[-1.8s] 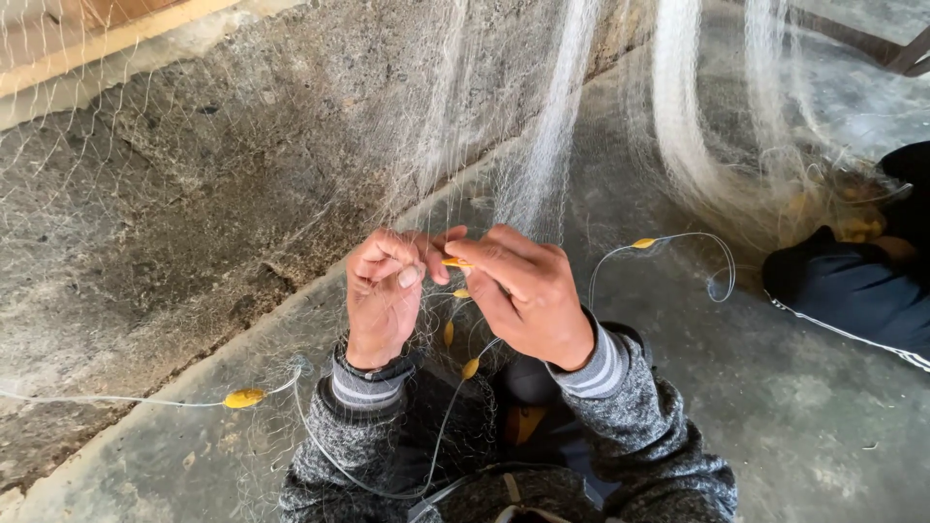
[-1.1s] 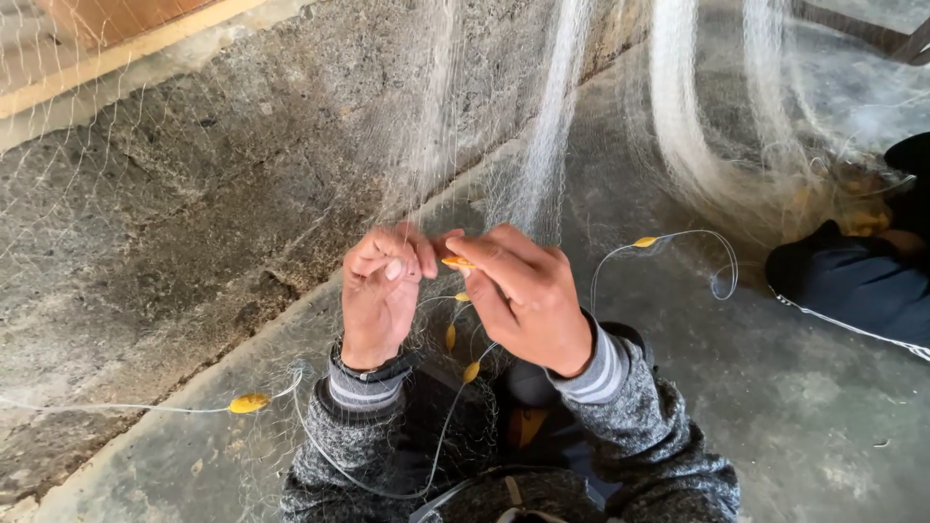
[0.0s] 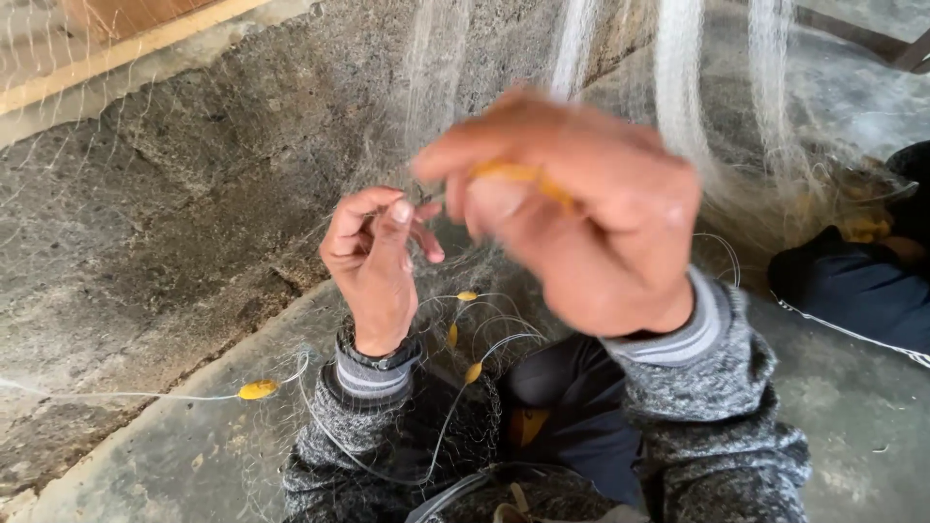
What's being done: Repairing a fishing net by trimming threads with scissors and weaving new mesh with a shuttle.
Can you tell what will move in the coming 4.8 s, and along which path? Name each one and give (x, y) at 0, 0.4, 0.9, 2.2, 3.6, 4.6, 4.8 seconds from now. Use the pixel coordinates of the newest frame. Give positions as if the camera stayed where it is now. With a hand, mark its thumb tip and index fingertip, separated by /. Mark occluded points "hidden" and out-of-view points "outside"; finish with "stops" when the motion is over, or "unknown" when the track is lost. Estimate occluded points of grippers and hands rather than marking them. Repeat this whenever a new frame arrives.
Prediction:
yellow netting shuttle: (520, 176) (504, 77) (477, 129) (405, 183) (474, 163) (424, 219) (420, 175)
fine white fishing net: (417, 192) (403, 190) (395, 187) (392, 190) (391, 187) stops
left hand: (400, 210)/(400, 199) (375, 204)/(385, 202) (369, 202)/(379, 206) (377, 198)/(389, 204) (375, 199)/(389, 206) (365, 203)/(377, 204) (366, 201)/(380, 206)
right hand: (493, 171)/(439, 149) (492, 98)/(472, 73) (481, 132)/(460, 118) (423, 180)/(404, 172) (475, 147)/(461, 145) (444, 217)/(439, 226) (447, 165)/(440, 171)

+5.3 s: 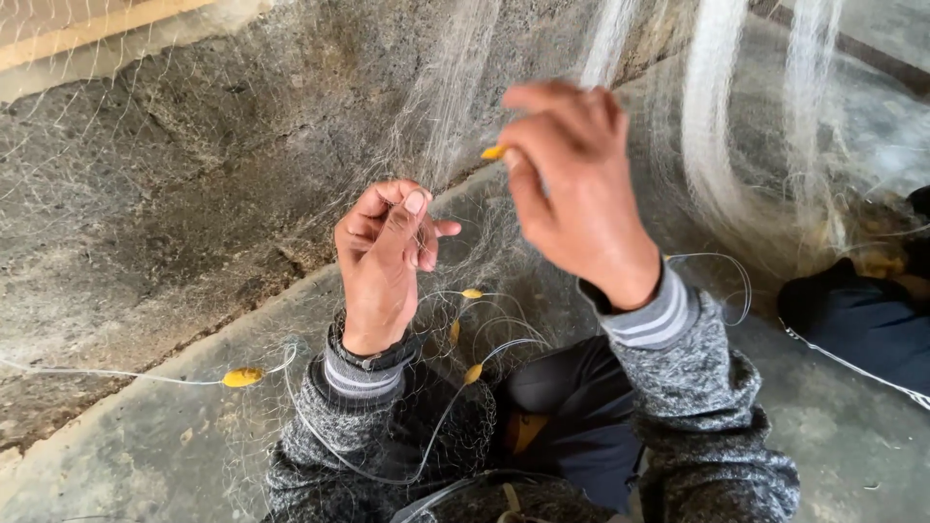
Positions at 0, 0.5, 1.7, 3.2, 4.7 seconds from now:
yellow netting shuttle: (496, 153) (453, 183) (481, 183) (447, 188) (702, 195)
left hand: (413, 195)/(424, 199) (419, 199)/(425, 196) (416, 197)/(428, 205) (423, 206)/(433, 206) (413, 204)/(422, 222)
right hand: (522, 150)/(511, 152) (469, 184)/(453, 175) (458, 179)/(441, 174) (451, 192)/(428, 167) (688, 202)/(666, 202)

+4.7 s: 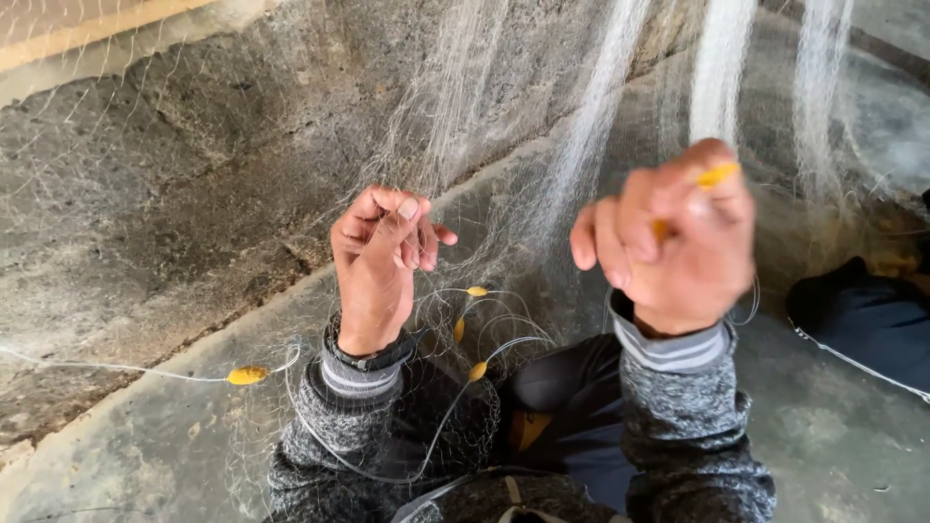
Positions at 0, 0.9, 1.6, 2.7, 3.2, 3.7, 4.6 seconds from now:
yellow netting shuttle: (697, 192) (469, 174) (464, 282) (566, 289) (530, 414) (573, 444) (573, 444)
fine white fishing net: (434, 186) (431, 189) (455, 203) (438, 182) (404, 167) (410, 181) (421, 185)
left hand: (410, 201)/(419, 219) (409, 205)/(420, 219) (448, 226)/(454, 231) (279, 240)/(415, 197) (262, 238)/(377, 222) (286, 239)/(387, 212) (299, 253)/(402, 207)
right hand: (681, 198)/(659, 198) (452, 176)/(444, 170) (481, 269)/(439, 265) (560, 281)/(531, 274) (522, 445)/(532, 448) (664, 349)/(694, 321) (652, 475)/(667, 461)

